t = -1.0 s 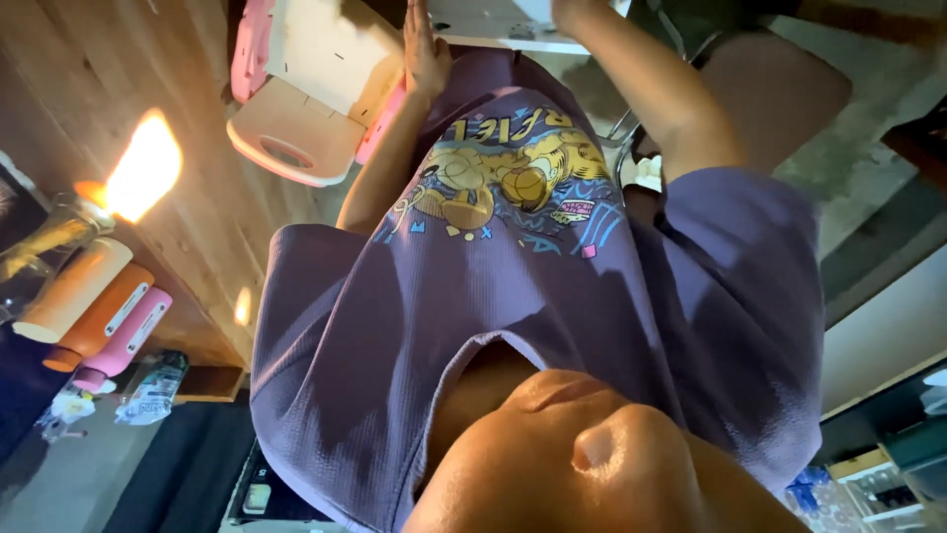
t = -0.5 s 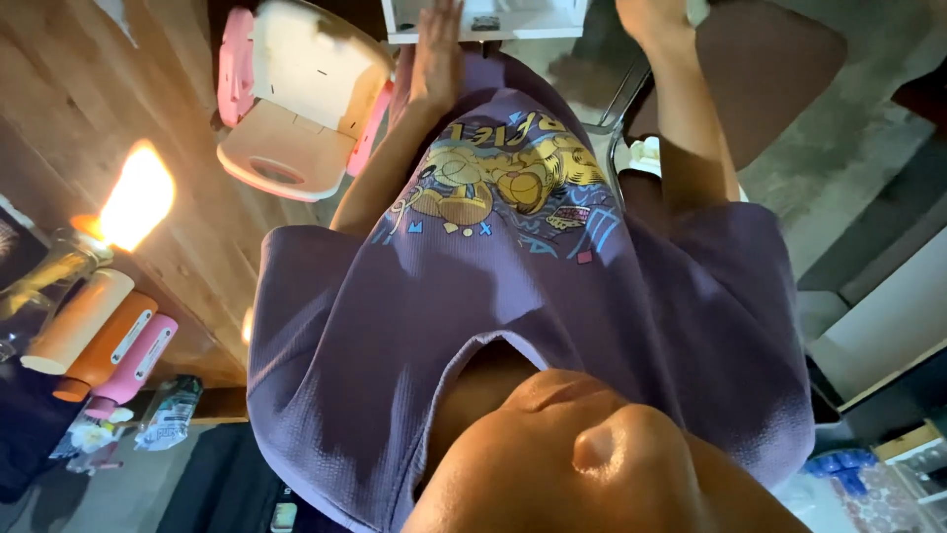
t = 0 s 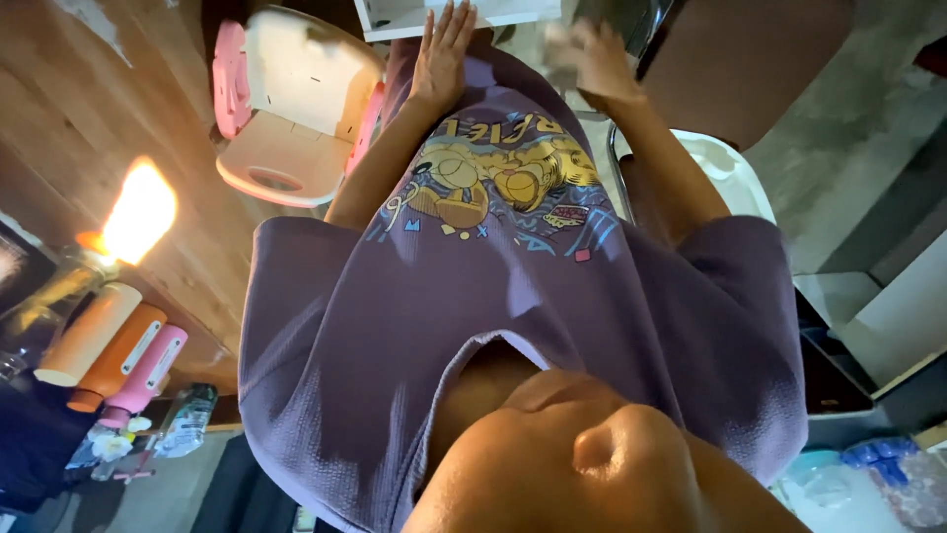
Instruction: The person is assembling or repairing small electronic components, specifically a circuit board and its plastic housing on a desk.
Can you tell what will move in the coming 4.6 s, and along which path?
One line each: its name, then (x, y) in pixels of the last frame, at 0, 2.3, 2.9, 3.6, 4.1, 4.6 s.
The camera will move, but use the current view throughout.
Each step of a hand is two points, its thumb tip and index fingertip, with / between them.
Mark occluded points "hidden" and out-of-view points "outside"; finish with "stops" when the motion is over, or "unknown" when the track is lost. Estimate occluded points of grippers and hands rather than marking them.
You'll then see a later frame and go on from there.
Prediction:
pale wiping cloth: (565, 56) outside (536, 21) (537, 11) (538, 4) (530, 42)
left hand: (455, 56)/(471, 3) (403, 47)/(380, 0) (408, 49)/outside (428, 37)/outside (436, 39)/outside (426, 26)/outside
right hand: (556, 94)/(548, 66) (452, 9)/(420, 3) (522, 26)/outside unknown

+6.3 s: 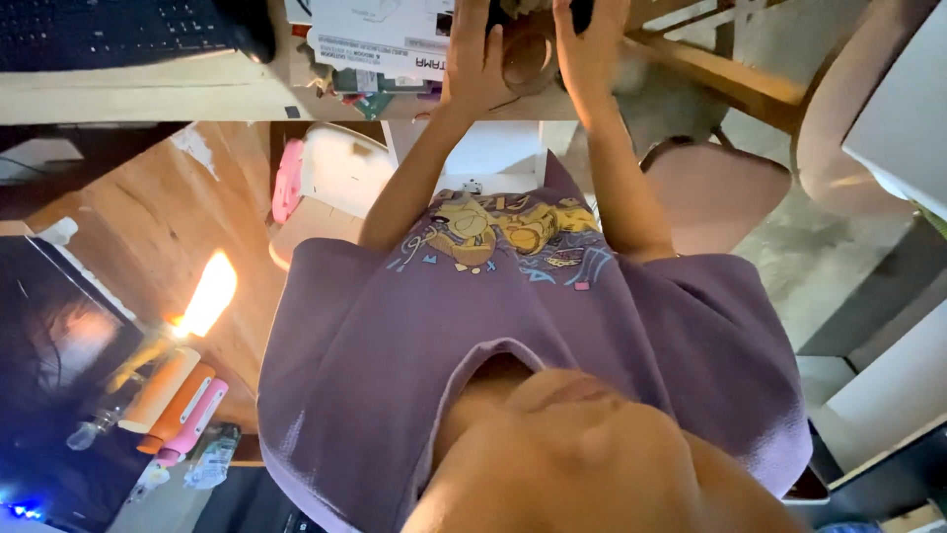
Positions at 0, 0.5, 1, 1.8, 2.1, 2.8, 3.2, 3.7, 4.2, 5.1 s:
white GOTAMA paper leaflet: (382, 37) (442, 36) (465, 39) (490, 101) (485, 102) (492, 98) (433, 111) stops
brown packing tape roll: (528, 59) hidden hidden hidden hidden hidden hidden hidden hidden (514, 119)
left hand: (496, 27)/outside (369, 18)/outside (402, 36)/(395, 26) (438, 108)/(424, 69) (448, 111)/(429, 78) (462, 123)/(453, 97) (478, 87)/(475, 61) (500, 45)/(481, 55) (500, 64)/(485, 55) (500, 120)/(503, 100)

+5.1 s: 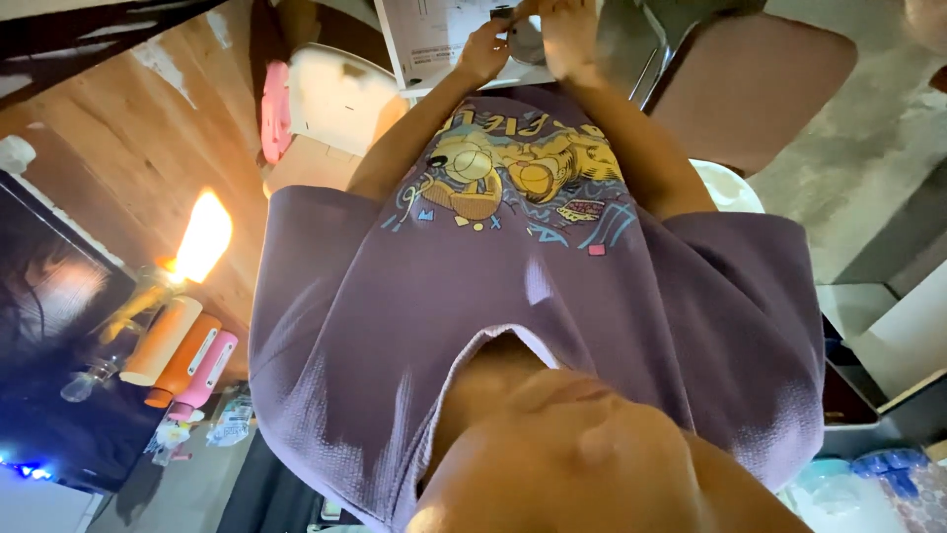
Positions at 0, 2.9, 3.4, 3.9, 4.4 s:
brown packing tape roll: (528, 40) hidden (513, 41) stops
small black tape roll: (503, 18) (504, 10) (511, 8) (517, 2) outside
left hand: (513, 41)/(515, 15) (481, 14)/(484, 6) unknown

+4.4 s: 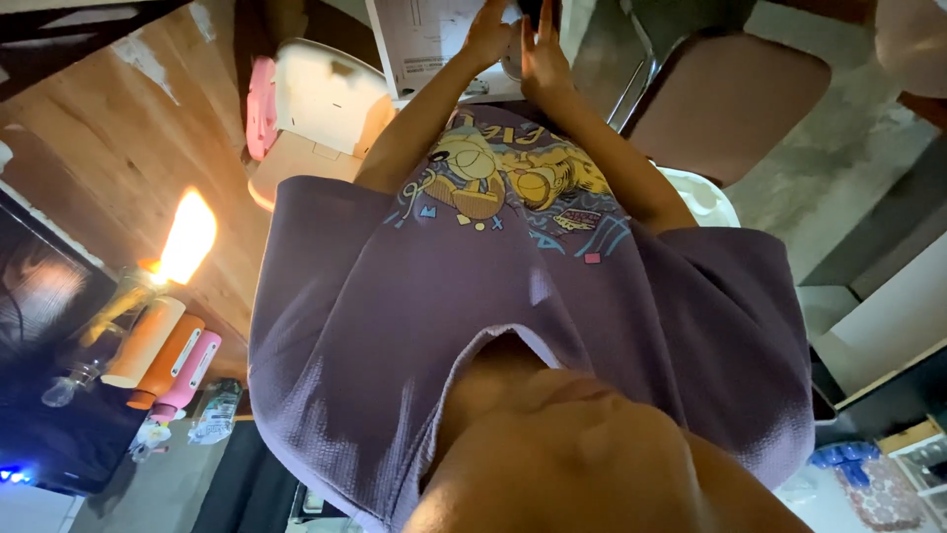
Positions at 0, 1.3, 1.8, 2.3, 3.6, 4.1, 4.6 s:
brown packing tape roll: (513, 53) (572, 6) stops
small black tape roll: (528, 9) (571, 25) stops
black smartphone: hidden outside outside outside (488, 9) (473, 6) outside
left hand: (506, 24)/outside outside outside outside (472, 3)/outside outside (446, 9)/outside
right hand: (534, 58)/(528, 8) outside outside outside (506, 14)/outside outside outside

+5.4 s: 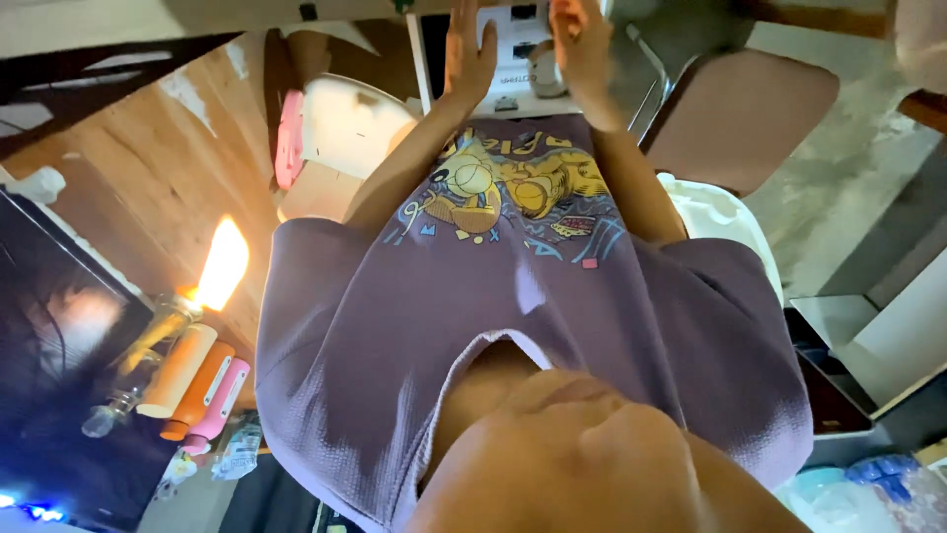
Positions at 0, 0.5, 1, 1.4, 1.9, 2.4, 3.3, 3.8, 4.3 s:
black phone panel with wire: hidden hidden (525, 8) (519, 21) (504, 35) (505, 38) (491, 38) stops
right hand: (550, 10)/outside outside/(556, 0) outside/(563, 0) (550, 7)/outside (525, 31)/(520, 12) (518, 23)/(529, 3) (513, 22)/(519, 10) (509, 18)/(518, 16) unknown

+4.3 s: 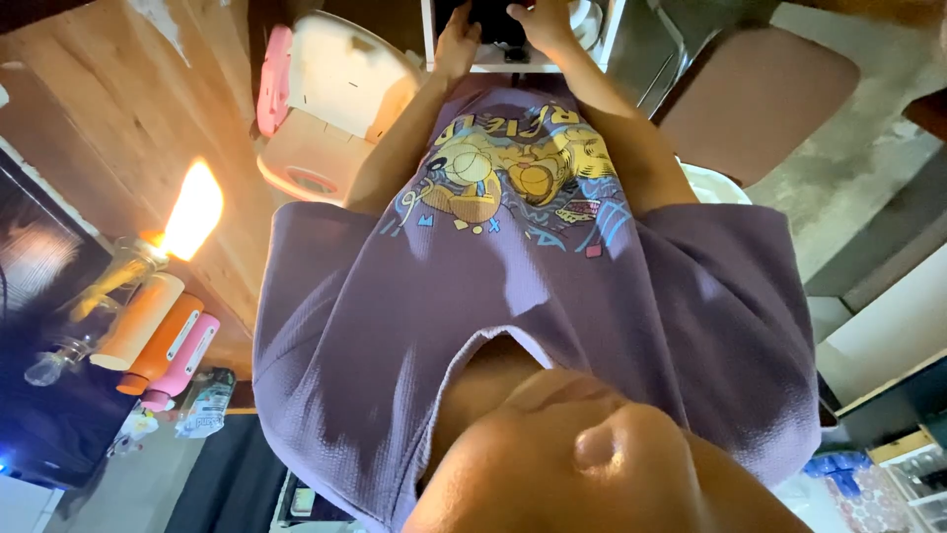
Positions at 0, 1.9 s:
left hand: (477, 17)/outside (489, 33)/outside

